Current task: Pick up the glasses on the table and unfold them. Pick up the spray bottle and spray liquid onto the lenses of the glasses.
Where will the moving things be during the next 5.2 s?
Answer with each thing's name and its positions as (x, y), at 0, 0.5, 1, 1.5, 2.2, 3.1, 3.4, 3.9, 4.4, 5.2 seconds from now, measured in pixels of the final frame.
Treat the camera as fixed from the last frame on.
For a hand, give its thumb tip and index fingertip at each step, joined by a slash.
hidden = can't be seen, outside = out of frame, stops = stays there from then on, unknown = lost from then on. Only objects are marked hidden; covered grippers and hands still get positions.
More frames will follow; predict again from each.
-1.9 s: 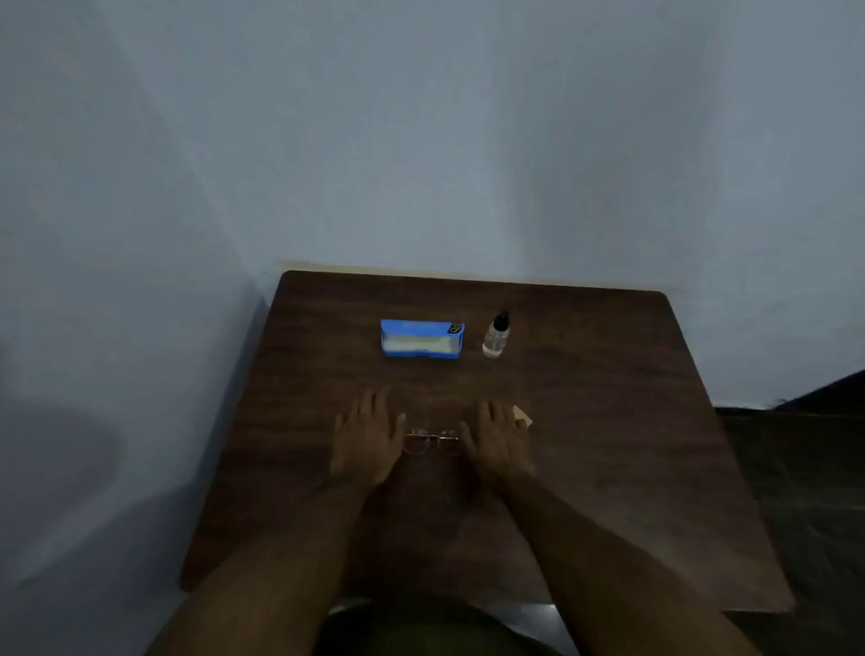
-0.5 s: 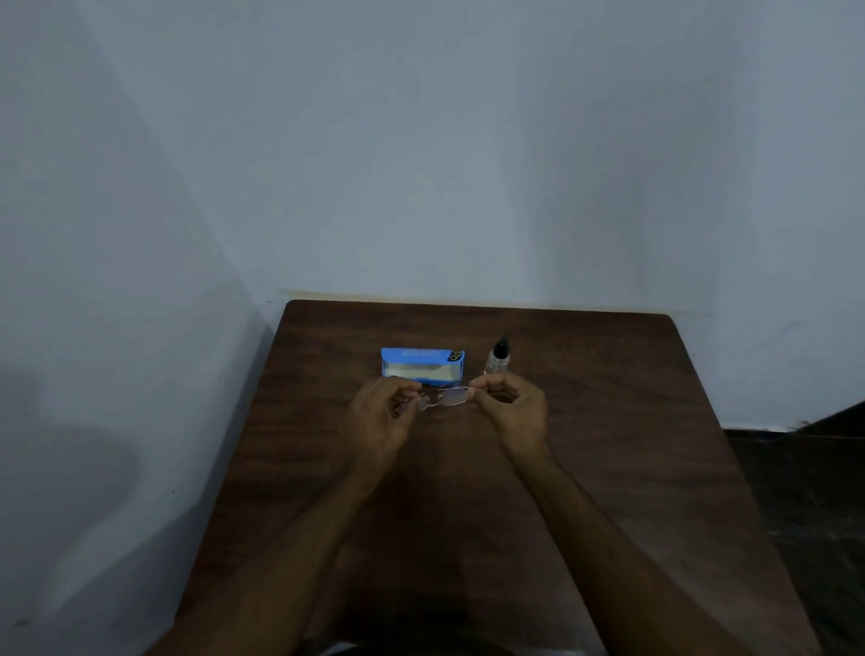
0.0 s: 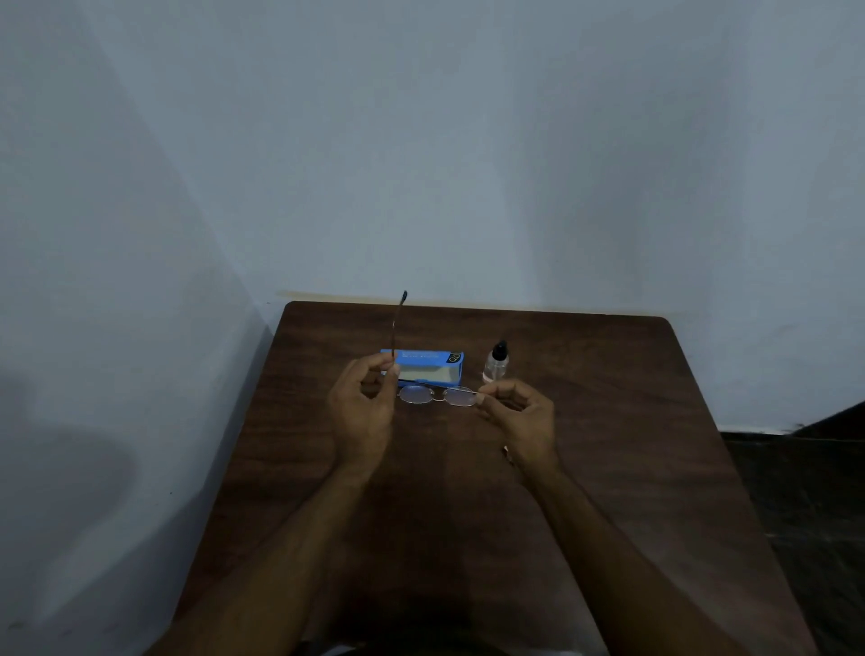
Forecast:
wire-frame glasses: (438, 394) (438, 389) (434, 364) (458, 332) (453, 323) (428, 316) (406, 312) (416, 346) (392, 367) (386, 377)
small clear spray bottle with black top: (496, 363) (496, 363) (496, 363) (496, 363) (496, 363) (493, 360) (490, 348) (438, 371) (405, 394) (393, 407)
left hand: (394, 368)/(389, 353) (401, 361)/(398, 346) (385, 338)/(378, 325) (401, 324)/(407, 312) (404, 328)/(408, 315) (379, 331)/(382, 321) (362, 330)/(364, 320) (373, 355)/(374, 344) (351, 375)/(351, 365) (342, 383)/(348, 374)
right hand: (476, 400)/(480, 394) (458, 394)/(460, 390) (487, 347)/(485, 347) (509, 309)/(509, 306) (509, 323)/(496, 324) (488, 362)/(500, 334) (480, 335)/(504, 307) (422, 386)/(436, 319) (400, 414)/(392, 357) (380, 423)/(380, 367)

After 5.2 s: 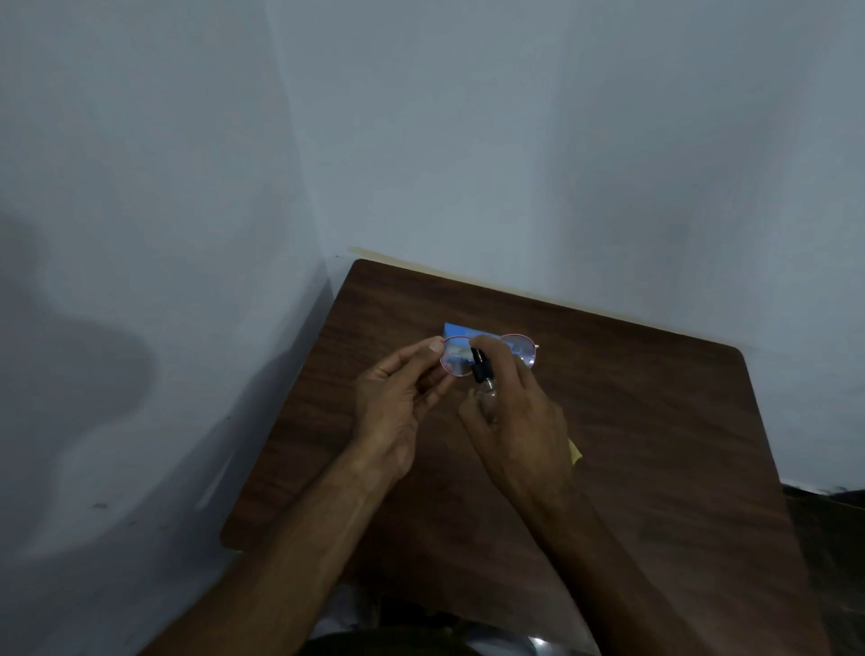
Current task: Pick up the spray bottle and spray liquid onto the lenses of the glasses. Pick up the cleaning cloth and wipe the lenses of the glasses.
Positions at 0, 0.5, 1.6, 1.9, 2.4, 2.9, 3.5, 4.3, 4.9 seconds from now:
wire-frame glasses: (488, 350) (490, 356) (513, 384) (520, 401) (520, 405) (522, 411) (516, 399) (511, 381) (552, 404)
small clear spray bottle with black top: (485, 381) (542, 389) (644, 466) (647, 477) (637, 483) (641, 492) stops
yellow cleaning cloth: (573, 453) (573, 453) (573, 453) (573, 453) (573, 453) (573, 453) (567, 448) (554, 446) (517, 390)
left hand: (438, 348)/(442, 340) (442, 354)/(442, 346) (468, 380)/(472, 374) (477, 394)/(480, 387) (479, 398)/(482, 391) (478, 403)/(482, 395) (471, 391)/(475, 383) (468, 376)/(471, 370) (499, 403)/(506, 391)
right hand: (469, 395)/(479, 339) (519, 401)/(542, 343) (622, 449)/(646, 443) (625, 466)/(657, 460) (615, 470)/(645, 465) (608, 475)/(672, 463) (568, 451)/(576, 436) (547, 457)/(549, 449) (513, 407)/(517, 397)

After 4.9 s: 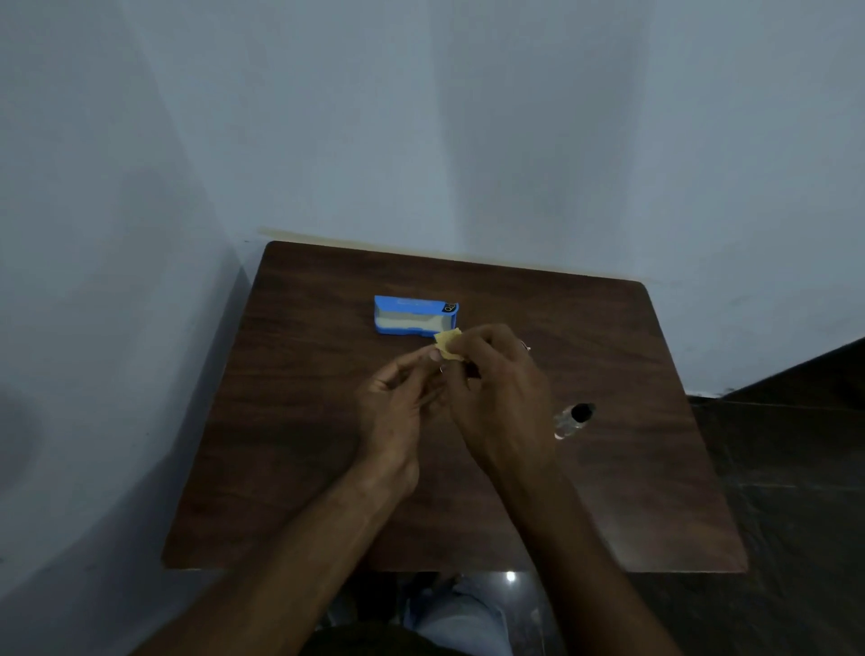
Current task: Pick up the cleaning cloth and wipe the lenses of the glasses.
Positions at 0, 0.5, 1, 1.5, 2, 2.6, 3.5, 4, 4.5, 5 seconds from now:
wire-frame glasses: (484, 352) (488, 346) (506, 332) (525, 304) (576, 278) (621, 292) (602, 284) (566, 269) (480, 261) (448, 237)
yellow cleaning cloth: (450, 345) (450, 356) (477, 347) (518, 300) (572, 283) (617, 294) (598, 286) (527, 293) (482, 270) (422, 273)
left hand: (435, 360)/(440, 347) (437, 351)/(441, 339) (449, 339)/(452, 326) (484, 313)/(486, 300) (540, 289)/(541, 274) (587, 304)/(586, 291) (563, 298)/(550, 285) (504, 290)/(510, 279) (432, 274)/(431, 263) (376, 265)/(380, 250)
right hand: (448, 361)/(451, 350) (454, 379)/(457, 368) (483, 365)/(484, 348) (531, 312)/(531, 304) (580, 288)/(574, 257) (628, 297)/(629, 286) (609, 293)/(610, 278) (533, 307)/(529, 294) (489, 286)/(493, 267) (424, 288)/(424, 276)

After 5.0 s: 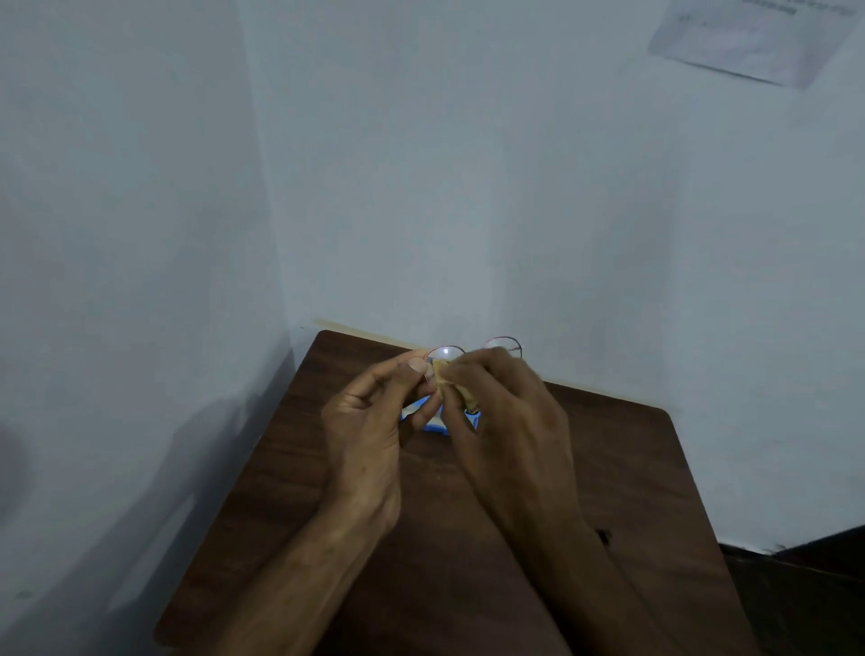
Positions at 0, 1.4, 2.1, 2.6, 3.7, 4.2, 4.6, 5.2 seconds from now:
wire-frame glasses: (477, 356) (482, 377) (480, 379) (484, 374) (475, 379) (476, 374) (481, 377) (481, 367)
yellow cleaning cloth: (453, 381) (456, 391) (487, 379) (464, 399) (510, 391) (515, 373) (514, 375) (495, 369)
right hand: (453, 394)/(455, 385) (460, 406)/(461, 404) (496, 392)/(497, 386) (467, 411)/(467, 400) (508, 401)/(512, 393) (518, 387)/(522, 373) (515, 385)/(516, 374) (500, 385)/(499, 362)

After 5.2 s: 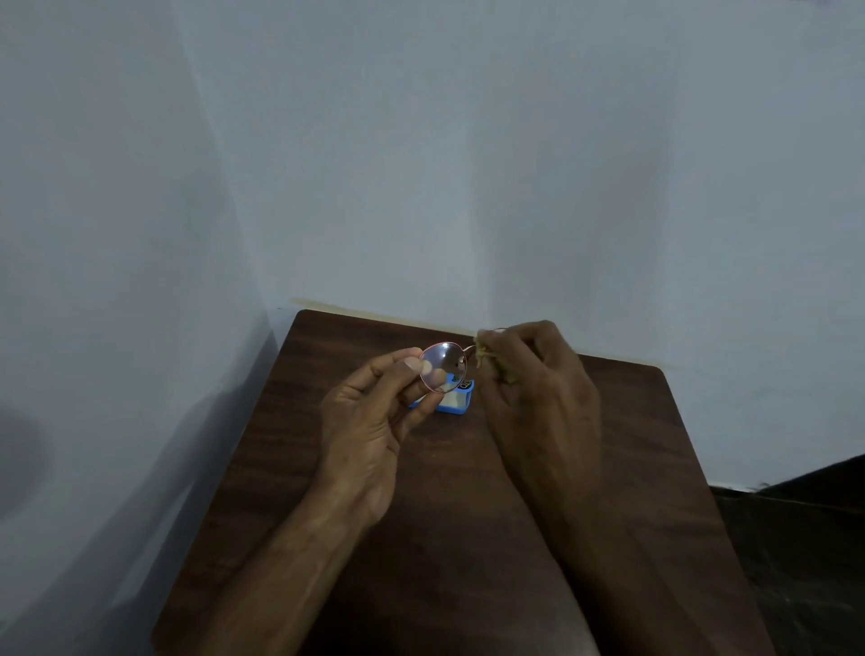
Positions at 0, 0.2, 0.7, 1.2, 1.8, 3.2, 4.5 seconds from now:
wire-frame glasses: (470, 353) (473, 357) (483, 354) (486, 363) (478, 355) (549, 355) (640, 344)
yellow cleaning cloth: (485, 352) (503, 356) (518, 357) (529, 352) (498, 371) (579, 371) (668, 349)
left hand: (417, 366)/(420, 352) (419, 369)/(423, 355) (437, 365)/(433, 351) (439, 375)/(435, 360) (424, 374)/(424, 359) (494, 374)/(495, 359) (591, 358)/(593, 353)
right hand: (492, 369)/(490, 344) (508, 366)/(508, 351) (509, 354)/(510, 333) (524, 349)/(523, 337) (507, 375)/(508, 363) (573, 370)/(570, 357) (659, 345)/(659, 334)

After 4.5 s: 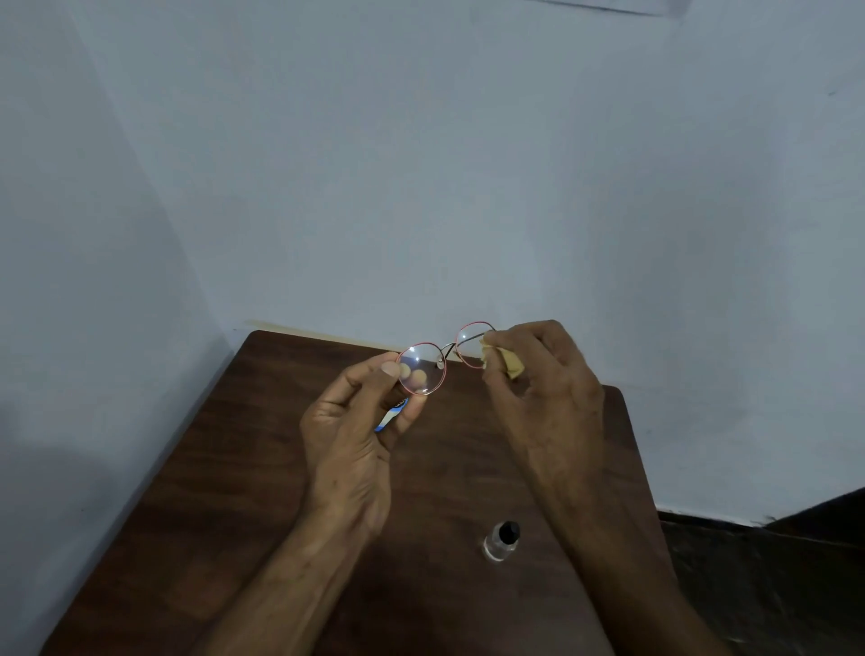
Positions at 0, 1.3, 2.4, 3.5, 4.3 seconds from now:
wire-frame glasses: (450, 353) (485, 374) (456, 372) (332, 344) (273, 366)
yellow cleaning cloth: (506, 360) (481, 406) (459, 412) (350, 362) (335, 360)
left hand: (398, 367)/(399, 362) (441, 398)/(438, 384) (405, 395)/(407, 381) (275, 364)/(289, 349) (203, 386)/(224, 363)
right hand: (498, 356)/(495, 344) (470, 395)/(467, 382) (446, 402)/(444, 392) (342, 361)/(337, 348) (327, 360)/(323, 341)

